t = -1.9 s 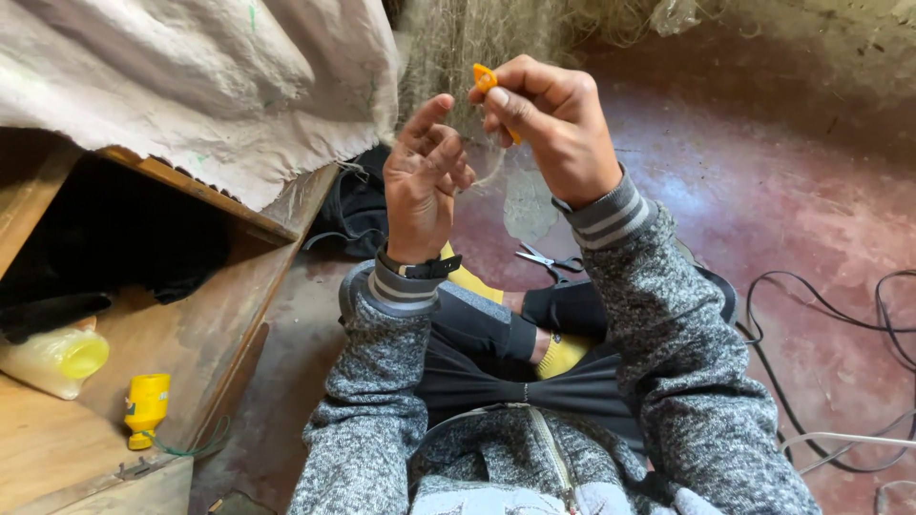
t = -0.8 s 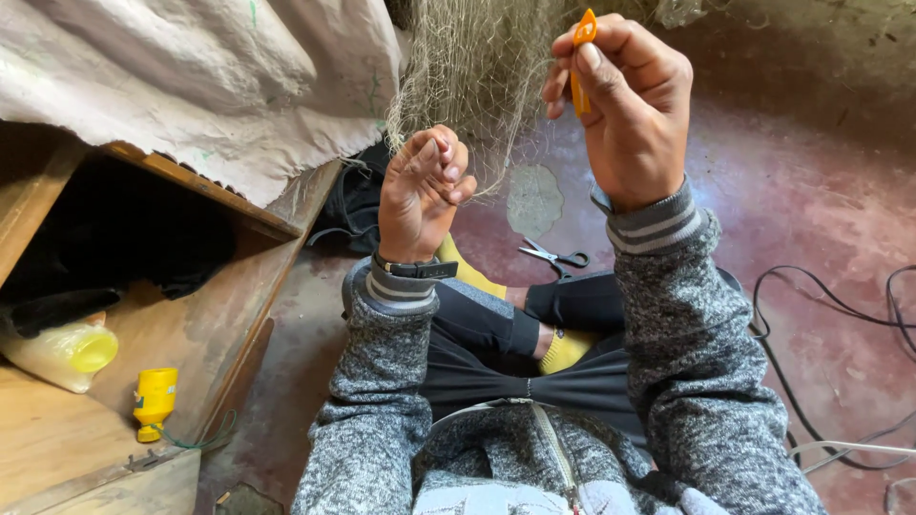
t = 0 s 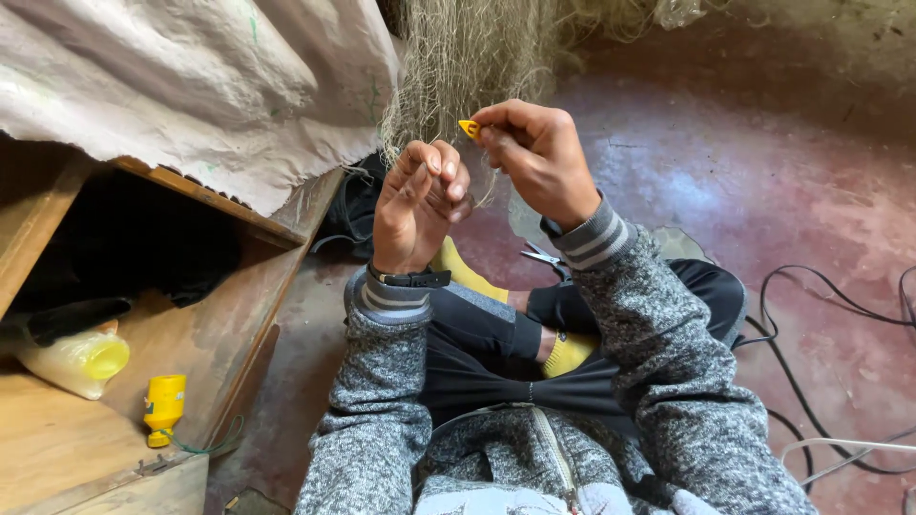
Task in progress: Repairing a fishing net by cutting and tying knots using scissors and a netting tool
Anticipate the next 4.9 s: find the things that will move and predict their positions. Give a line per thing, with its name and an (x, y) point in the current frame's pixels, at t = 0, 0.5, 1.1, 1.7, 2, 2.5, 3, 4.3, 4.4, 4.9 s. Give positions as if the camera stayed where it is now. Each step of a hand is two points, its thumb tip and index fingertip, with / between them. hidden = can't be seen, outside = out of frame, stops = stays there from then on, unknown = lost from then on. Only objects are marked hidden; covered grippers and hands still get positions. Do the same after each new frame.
orange netting needle: (484, 136) (483, 139) (489, 138) (494, 213) (507, 199) (486, 225) (523, 169) (562, 197) (550, 229) (529, 182)
pale mesh fishing net: (467, 64) (470, 60) (467, 58) (480, 66) (486, 67) (510, 64) (510, 62) (488, 66) (489, 69) (483, 73)
left hand: (427, 170)/(432, 175) (427, 174)/(434, 178) (457, 182)/(461, 187) (457, 166)/(467, 173) (475, 166)/(481, 172) (493, 174)/(496, 181) (498, 172)/(501, 180) (478, 160)/(484, 164) stops
right hand: (482, 131)/(471, 127) (484, 135)/(475, 131) (456, 139)/(460, 147) (514, 208)/(490, 203) (516, 199)/(500, 192) (493, 220)/(481, 214) (540, 174)/(546, 144) (578, 181)/(567, 169) (557, 169)/(543, 154) (499, 173)/(491, 168)

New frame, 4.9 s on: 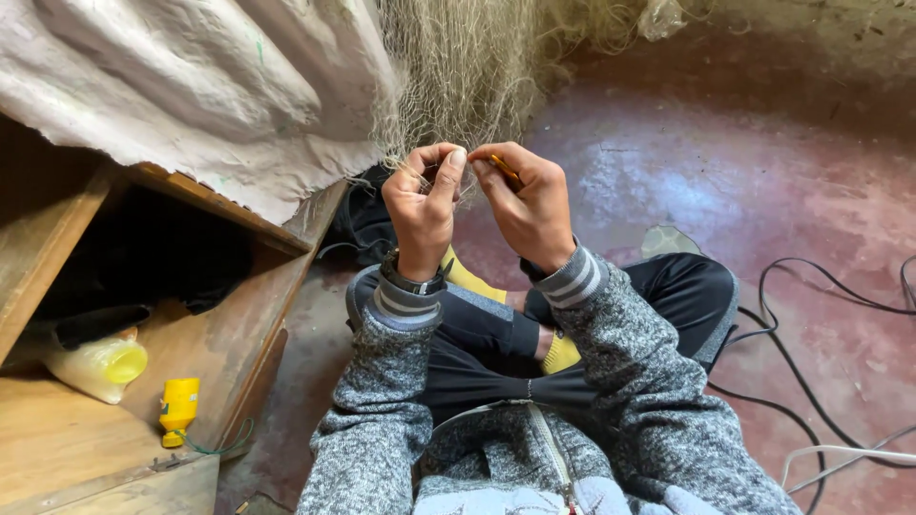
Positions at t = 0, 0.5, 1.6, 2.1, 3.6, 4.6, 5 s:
orange netting needle: (505, 169) (506, 182) (525, 175) (507, 137) (497, 175) (504, 184) (488, 191)
pale mesh fishing net: (458, 72) (464, 70) (470, 65) (466, 61) (450, 54) (461, 55) (459, 56)
left hand: (457, 152)/(462, 153) (463, 152)/(470, 155) (460, 140)/(465, 138) (446, 136)/(458, 134) (410, 136)/(433, 134) (420, 159)/(452, 146) (479, 154)/(462, 150)
right hand: (477, 162)/(469, 158) (490, 178)/(472, 168) (502, 170)/(485, 161) (481, 139)/(476, 139) (476, 159)/(474, 143) (482, 173)/(474, 164) (476, 186)/(452, 184)

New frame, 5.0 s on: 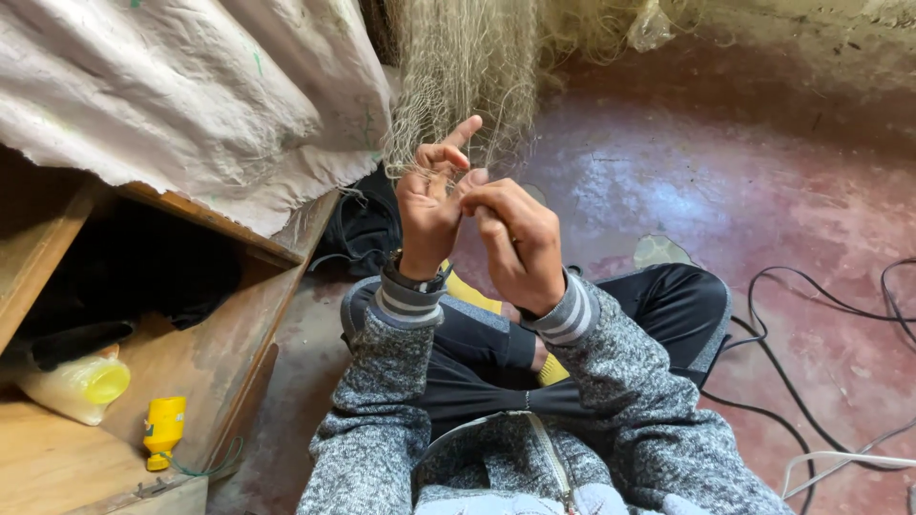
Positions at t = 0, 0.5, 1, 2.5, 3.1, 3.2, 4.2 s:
orange netting needle: (494, 210) (474, 216) (457, 222) (468, 148) (464, 145) (464, 144) (430, 155)
left hand: (484, 172)/(467, 168) (453, 156)/(458, 169) (438, 150)/(446, 160) (423, 146)/(433, 173) (420, 150)/(430, 174) (420, 151)/(433, 174) (426, 157)/(445, 145)
right hand: (484, 207)/(459, 205) (501, 207)/(485, 172) (456, 235)/(454, 198) (468, 146)/(468, 142) (461, 139)/(457, 137) (462, 141)/(459, 137) (445, 160)/(429, 140)

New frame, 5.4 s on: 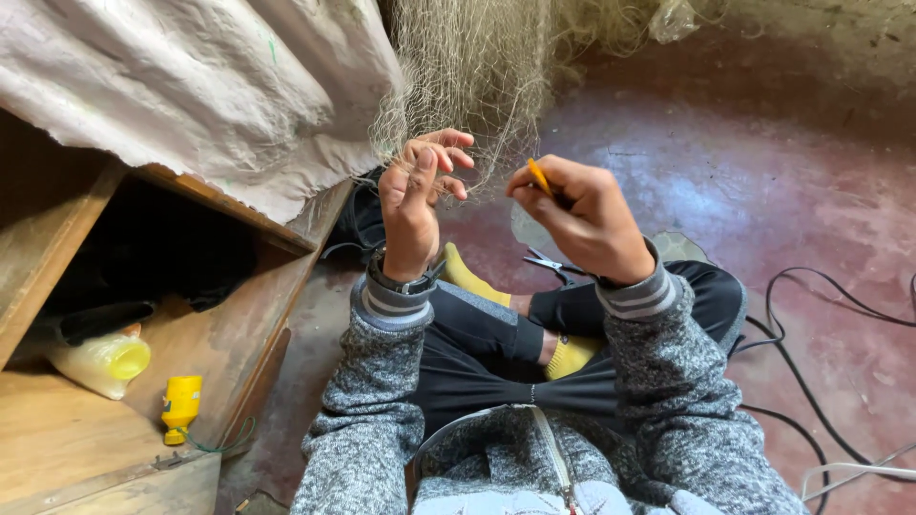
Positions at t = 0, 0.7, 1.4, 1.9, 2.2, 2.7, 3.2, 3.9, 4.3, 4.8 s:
orange netting needle: (541, 179) (515, 259) (512, 271) (527, 178) (554, 183) (566, 143) (526, 149) (515, 165) (538, 161) (537, 159)
pale mesh fishing net: (469, 72) (476, 72) (480, 73) (493, 95) (511, 91) (510, 73) (448, 76) (439, 83) (467, 75) (468, 73)
left hand: (424, 149)/(446, 174) (469, 143)/(470, 160) (477, 155)/(477, 170) (423, 172)/(437, 183) (440, 168)/(456, 174) (481, 164)/(488, 176) (464, 168)/(448, 174) (444, 157)/(443, 150) (483, 157)/(486, 155) (471, 149)/(477, 146)
right hand: (521, 191)/(508, 194) (491, 266)/(476, 262) (494, 269)/(478, 265) (501, 190)/(494, 193) (533, 187)/(519, 193) (547, 153)/(541, 159) (510, 149)/(496, 137) (490, 173)/(491, 172) (512, 169)/(512, 168) (514, 160)/(514, 162)

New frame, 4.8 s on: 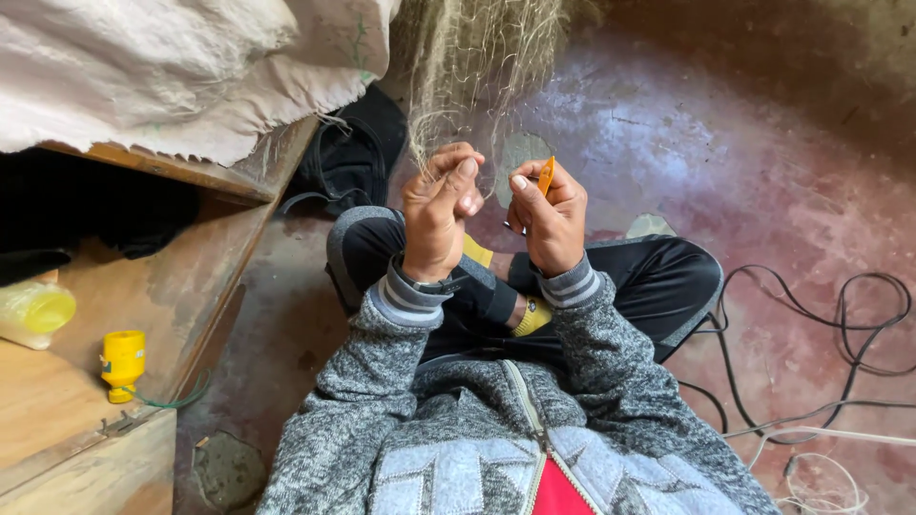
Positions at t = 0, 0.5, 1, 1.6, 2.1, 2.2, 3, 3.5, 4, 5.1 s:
orange netting needle: (544, 180) (531, 269) (507, 279) (542, 241) (511, 199) (504, 195) (488, 202) (497, 182) (465, 202) (523, 185)
pale mesh fishing net: (479, 64) (482, 78) (484, 87) (485, 96) (473, 103) (469, 104) (466, 102) (454, 104) (445, 100) (433, 109)
left hand: (470, 163)/(479, 161) (479, 190)/(487, 190) (473, 203)/(493, 195) (480, 204)/(491, 202) (467, 204)/(480, 201) (467, 205)/(480, 202) (468, 211)/(481, 217) (457, 219)/(469, 223) (454, 235)/(469, 238) (410, 232)/(418, 234)
right hand: (517, 178)/(516, 176) (507, 250)/(510, 230) (486, 264)/(475, 250) (555, 247)/(516, 240) (524, 197)/(510, 196) (518, 194)/(504, 192) (489, 191)/(477, 185) (497, 181)/(469, 189) (454, 200)/(453, 205) (513, 186)/(503, 159)

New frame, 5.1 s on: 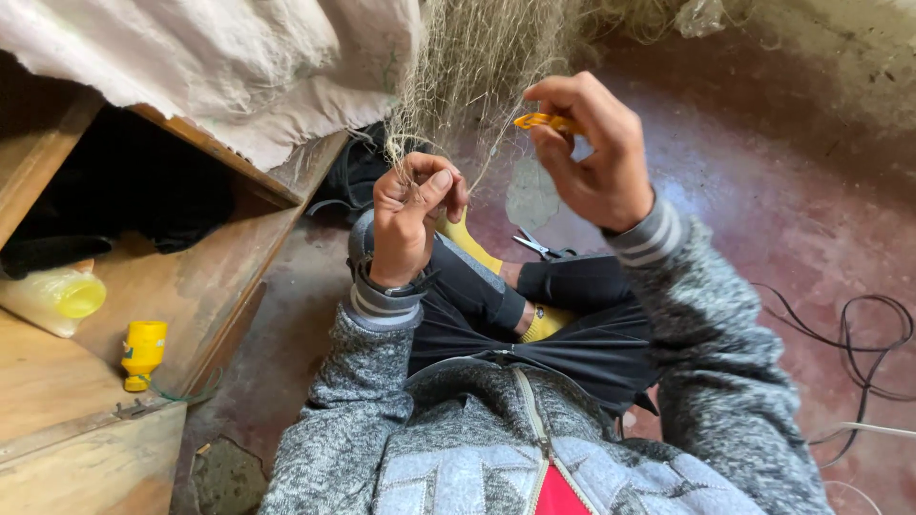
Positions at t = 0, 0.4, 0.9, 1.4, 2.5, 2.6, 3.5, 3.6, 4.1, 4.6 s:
orange netting needle: (545, 123) (532, 152) (518, 148) (485, 138) (571, 207) (573, 184) (549, 201) (551, 205) (608, 174) (598, 200)
pale mesh fishing net: (472, 69) (490, 67) (493, 65) (480, 52) (498, 69) (499, 73) (495, 77) (497, 78) (506, 84) (514, 82)
left hand: (446, 176)/(452, 181) (447, 165)/(459, 168) (459, 172)/(461, 176) (457, 179)/(460, 184) (487, 166)/(476, 162) (492, 165)/(477, 168) (493, 162)/(478, 172) (499, 167)/(483, 174) (504, 178)/(494, 186) (521, 169)/(518, 154)
right hand: (538, 122)/(529, 103) (523, 162)/(513, 150) (524, 158)/(509, 122) (475, 134)/(488, 147) (574, 218)/(544, 219) (569, 197)/(542, 192) (527, 206)/(515, 195) (533, 208)/(521, 200) (581, 177)/(569, 175) (571, 207)/(558, 204)

